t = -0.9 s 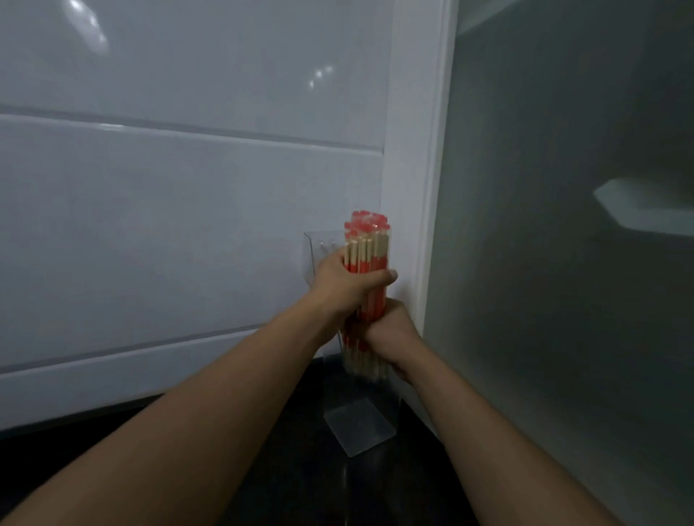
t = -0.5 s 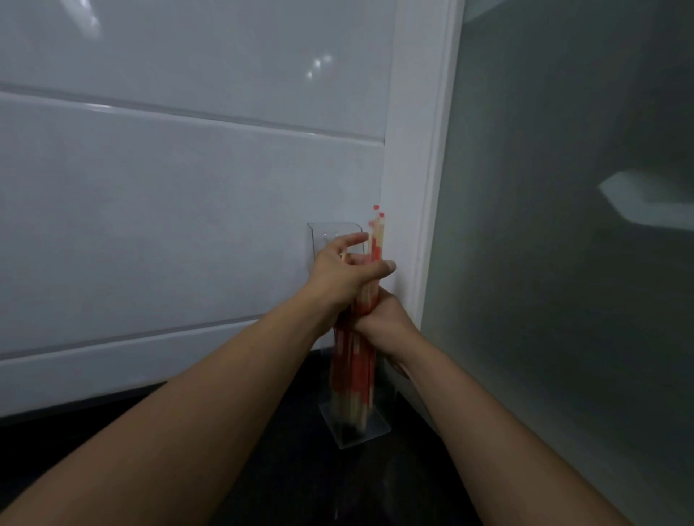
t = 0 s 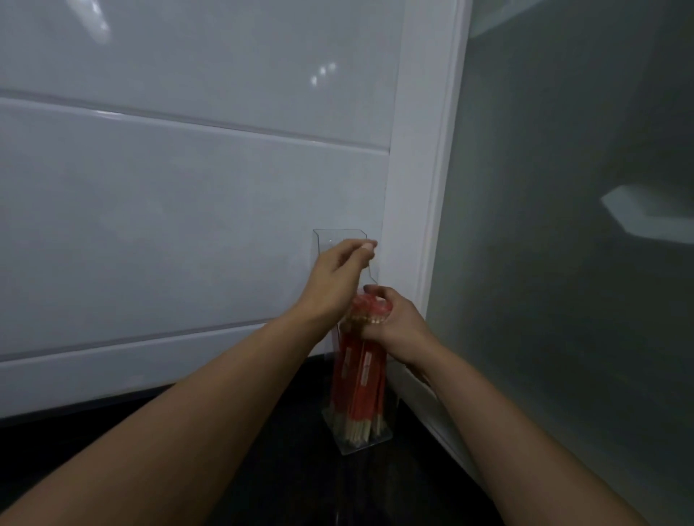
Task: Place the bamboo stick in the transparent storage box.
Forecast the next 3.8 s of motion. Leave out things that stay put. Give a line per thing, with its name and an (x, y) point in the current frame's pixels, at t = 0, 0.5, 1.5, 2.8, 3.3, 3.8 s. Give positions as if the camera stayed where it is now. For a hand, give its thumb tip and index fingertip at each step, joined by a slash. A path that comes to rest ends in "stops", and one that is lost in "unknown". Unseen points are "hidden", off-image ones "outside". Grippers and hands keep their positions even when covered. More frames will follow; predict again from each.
bundle of red-wrapped bamboo sticks: (360, 369) (358, 370) (352, 366) (343, 378) (344, 372) (277, 382)
transparent storage box with hinged lid: (360, 371) (358, 371) (352, 368) (345, 376) (345, 372) (277, 382)
left hand: (367, 244)/(375, 239) (313, 294)/(305, 278) (330, 283)/(314, 278) (381, 291)/(371, 278) (346, 326)/(350, 296) (271, 346)/(271, 295)
right hand: (340, 329)/(361, 286) (324, 309)/(391, 254) (355, 340)/(364, 318) (366, 344)/(357, 338) (376, 368)/(382, 342) (296, 375)/(298, 351)

